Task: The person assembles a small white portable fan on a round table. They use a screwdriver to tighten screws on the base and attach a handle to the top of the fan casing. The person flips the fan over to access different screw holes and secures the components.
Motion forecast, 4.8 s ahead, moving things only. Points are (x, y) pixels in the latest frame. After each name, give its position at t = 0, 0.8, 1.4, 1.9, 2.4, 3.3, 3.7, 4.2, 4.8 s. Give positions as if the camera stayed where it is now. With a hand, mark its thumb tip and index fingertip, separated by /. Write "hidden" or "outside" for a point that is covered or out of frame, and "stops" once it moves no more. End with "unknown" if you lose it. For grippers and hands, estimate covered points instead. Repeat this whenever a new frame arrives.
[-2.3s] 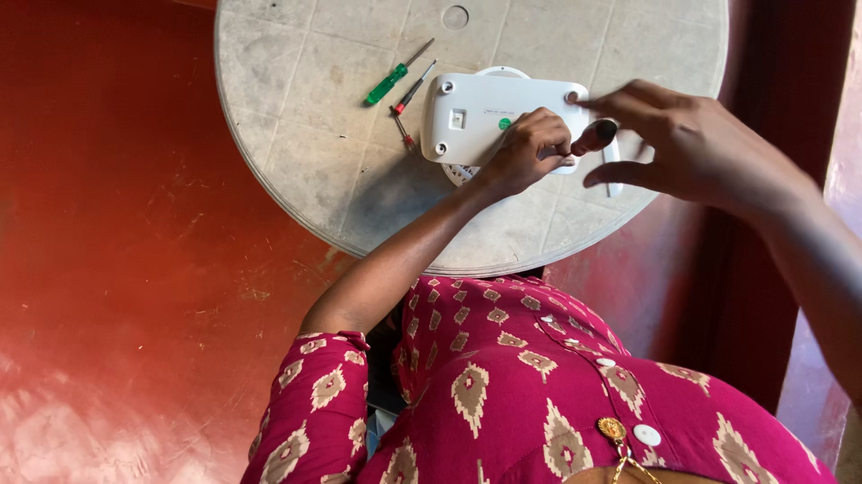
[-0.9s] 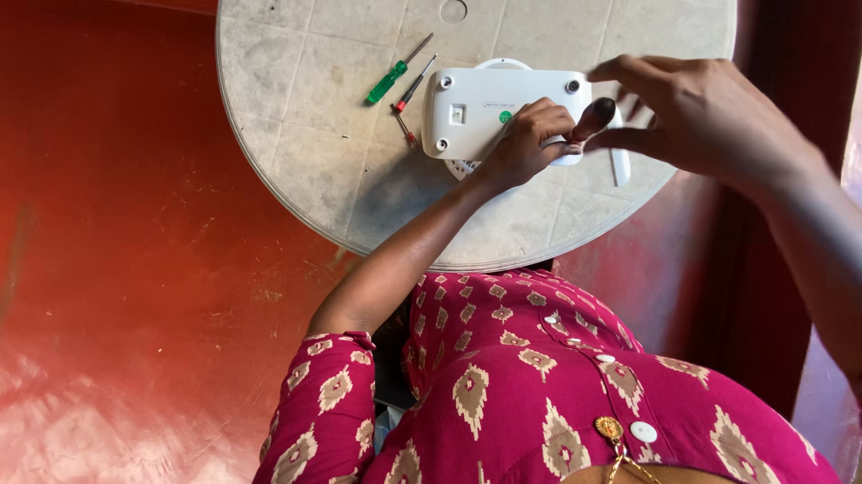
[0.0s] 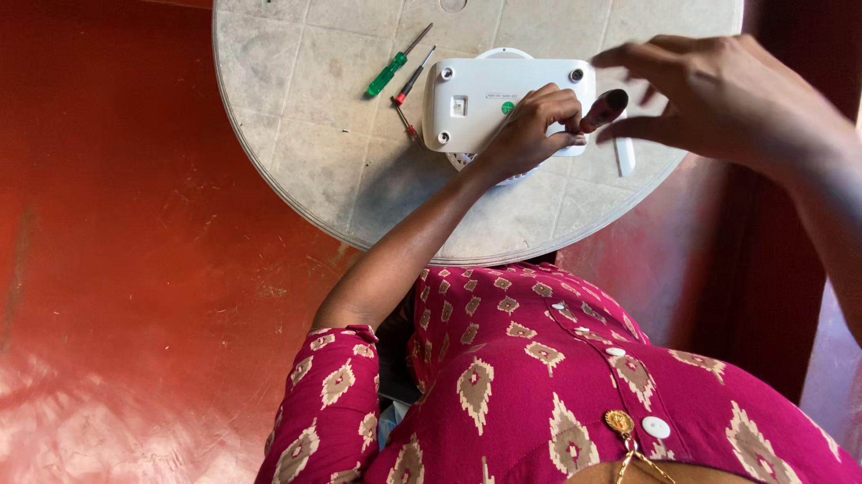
large red-handled screwdriver: (599, 114) (591, 111) (581, 111) (592, 122) (585, 120) (585, 120) (600, 121) (596, 117) (590, 124)
right hand: (614, 128)/(616, 85) (601, 128)/(583, 86) (596, 125)/(587, 103) (607, 135)/(605, 116) (600, 139)/(580, 122) (611, 117)/(592, 120) (609, 129)/(611, 110) (606, 135)/(602, 108) (596, 135)/(577, 118)

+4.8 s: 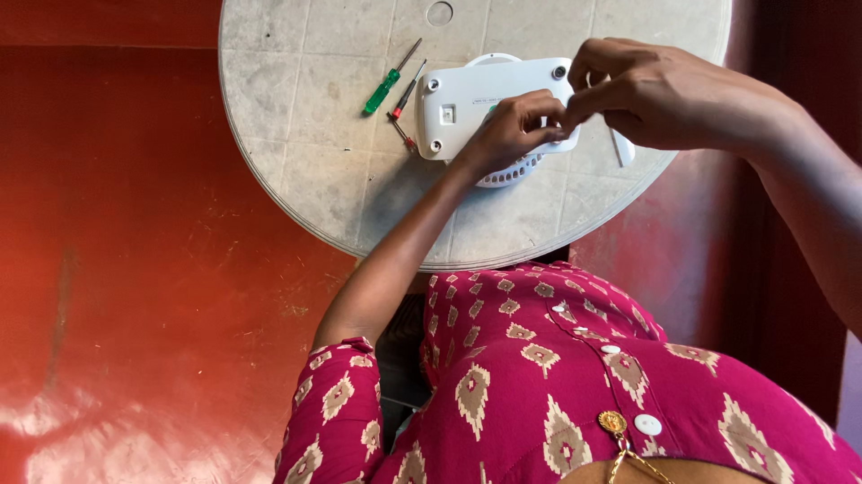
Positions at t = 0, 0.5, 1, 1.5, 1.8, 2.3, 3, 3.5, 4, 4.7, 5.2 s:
large red-handled screwdriver: (576, 114) (573, 106) (569, 120) (662, 98) (624, 136) (608, 146) (615, 155) (602, 118) (593, 103) (564, 106) (574, 110)
left hand: (566, 137)/(569, 120) (566, 140)/(560, 134) (570, 135)/(553, 133) (517, 173)/(511, 178) (526, 191)/(525, 177) (539, 181)/(543, 178) (535, 172)/(540, 173) (535, 169)/(542, 170) (539, 162)/(546, 165) (538, 152)/(547, 153) (543, 153)/(553, 154)
right hand: (577, 127)/(556, 111) (571, 120)/(570, 80) (580, 132)/(558, 104) (649, 93)/(676, 76) (607, 139)/(632, 117) (587, 151)/(608, 128) (619, 168)/(599, 154) (600, 110)/(594, 122) (589, 114)/(595, 128) (568, 124)/(565, 104) (601, 125)/(615, 84)

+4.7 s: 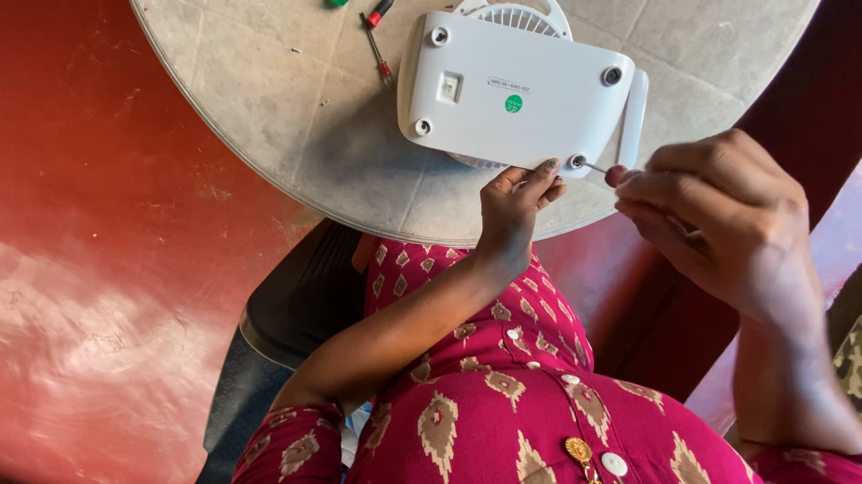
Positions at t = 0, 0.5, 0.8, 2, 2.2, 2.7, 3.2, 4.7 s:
white portable fan: (516, 91) (519, 89) (521, 92) (515, 93) (513, 97) (522, 85) (541, 32) (604, 126)
large red-handled screwdriver: (630, 180) (633, 177) (624, 194) (747, 152) (754, 175) (755, 190) (677, 76) outside
left hand: (552, 164)/(559, 166) (556, 164)/(564, 168) (560, 168)/(568, 168) (553, 166)/(557, 173) (547, 169)/(552, 175) (561, 142)/(571, 154) (587, 39)/(601, 49) (531, 88)/(496, 58)
right hand: (623, 201)/(635, 182) (655, 214)/(700, 176) (635, 232)/(621, 216) (806, 163)/(813, 156) (816, 179)/(807, 186) (769, 183)/(769, 181) (623, 73)/outside (596, 18)/(639, 39)

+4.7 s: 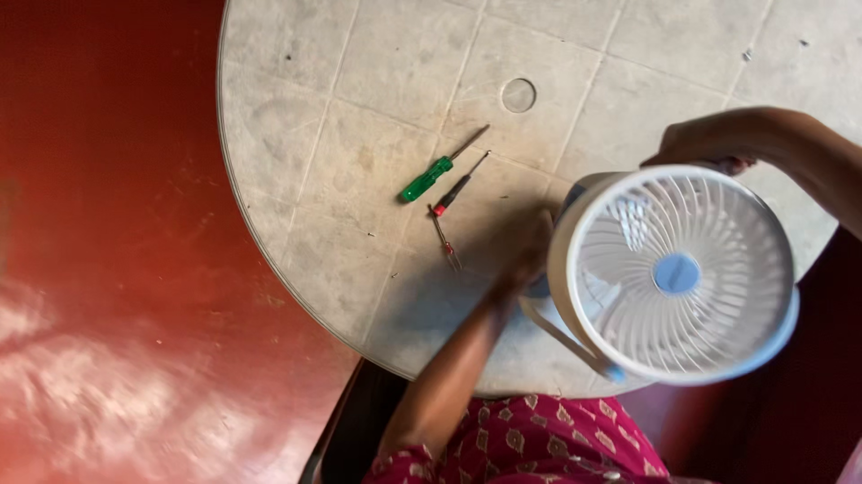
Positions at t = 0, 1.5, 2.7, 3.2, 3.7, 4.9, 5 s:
white portable fan: (660, 272) (581, 321) (569, 281) (575, 269) (568, 275) (592, 289) (587, 302)
large red-handled screwdriver: (727, 165) (676, 268) (668, 274) (698, 301) (746, 374) (718, 378) (723, 374)
left hand: (586, 238)/(552, 207) (521, 297)/(538, 228) (550, 315)/(561, 222) (546, 324)/(600, 256) (548, 336)/(592, 275) (607, 353)/(638, 294) (649, 363)/(674, 320)
right hand: (643, 180)/(686, 197) (642, 282)/(640, 246) (630, 275)/(634, 252) (697, 279)/(700, 274) (737, 375)/(777, 371) (707, 390)/(704, 369) (704, 391)/(700, 365)

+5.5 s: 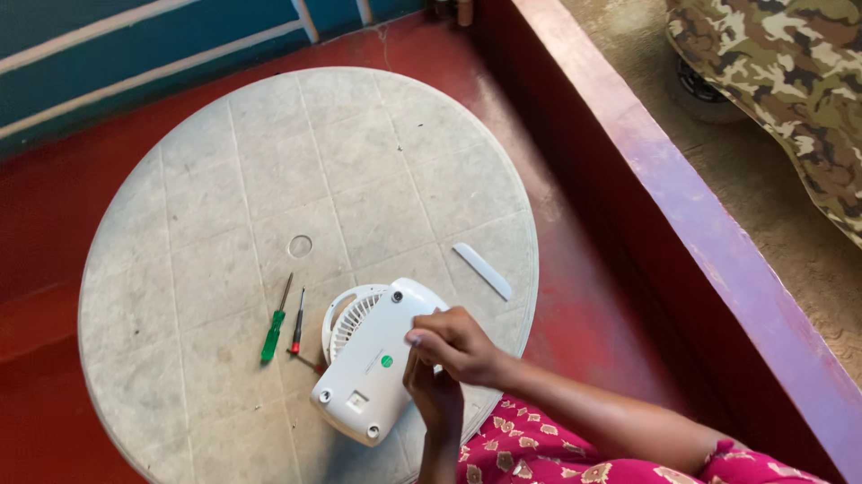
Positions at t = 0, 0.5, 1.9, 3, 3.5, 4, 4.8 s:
white portable fan: (377, 355) (374, 360) (400, 289) (388, 335) (385, 332) (382, 330) (380, 324)
large red-handled screwdriver: (420, 352) hidden hidden (432, 290) (431, 293) (430, 297) (436, 282)
left hand: (446, 343)/(444, 342) (438, 350)/(431, 339) (482, 274)/(476, 273) (458, 297)/(448, 286) (460, 295)/(449, 288) (456, 293)/(453, 278) (447, 293)/(447, 285)
right hand: (416, 334)/(439, 352) (400, 346)/(410, 353) (355, 393)/(363, 383) (403, 287)/(414, 279) (397, 288)/(408, 286) (397, 313)/(406, 301) (447, 305)/(447, 279)

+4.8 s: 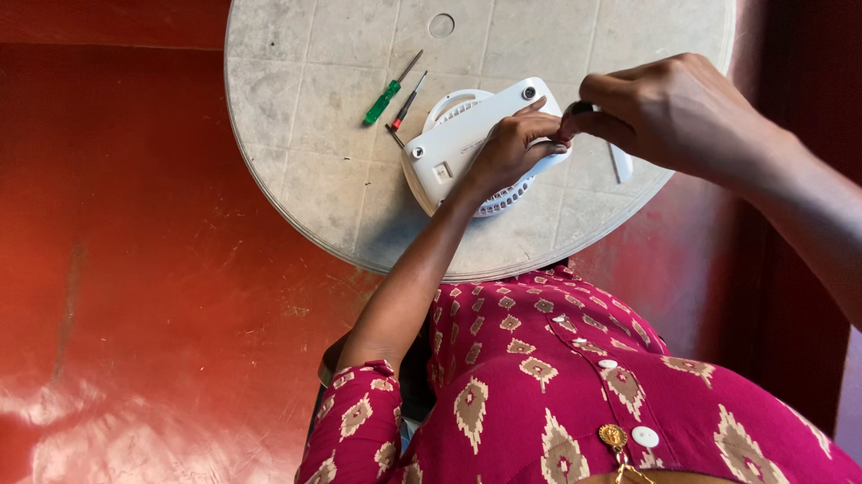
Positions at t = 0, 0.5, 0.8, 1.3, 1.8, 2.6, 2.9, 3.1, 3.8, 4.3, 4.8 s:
large red-handled screwdriver: (571, 121) (572, 128) (578, 119) (578, 121) (589, 126) (584, 144) (576, 144) (581, 129) (583, 137) (586, 137) (579, 141)
left hand: (563, 149)/(568, 140) (562, 148)/(567, 138) (560, 145)/(562, 140) (563, 148)/(563, 142) (567, 150)/(572, 140) (568, 160)/(570, 153) (566, 161)/(569, 152) (567, 156)/(566, 148) (571, 158)/(575, 148) (574, 162)/(561, 155) (570, 165)/(560, 159)
right hand: (586, 135)/(597, 112) (583, 141)/(565, 124) (602, 122)/(608, 96) (588, 127)/(594, 104) (607, 144)/(600, 114) (605, 158)/(570, 161) (609, 146)/(572, 140) (598, 149)/(574, 112) (599, 152)/(579, 133) (605, 162)/(578, 139) (595, 149)/(589, 120)

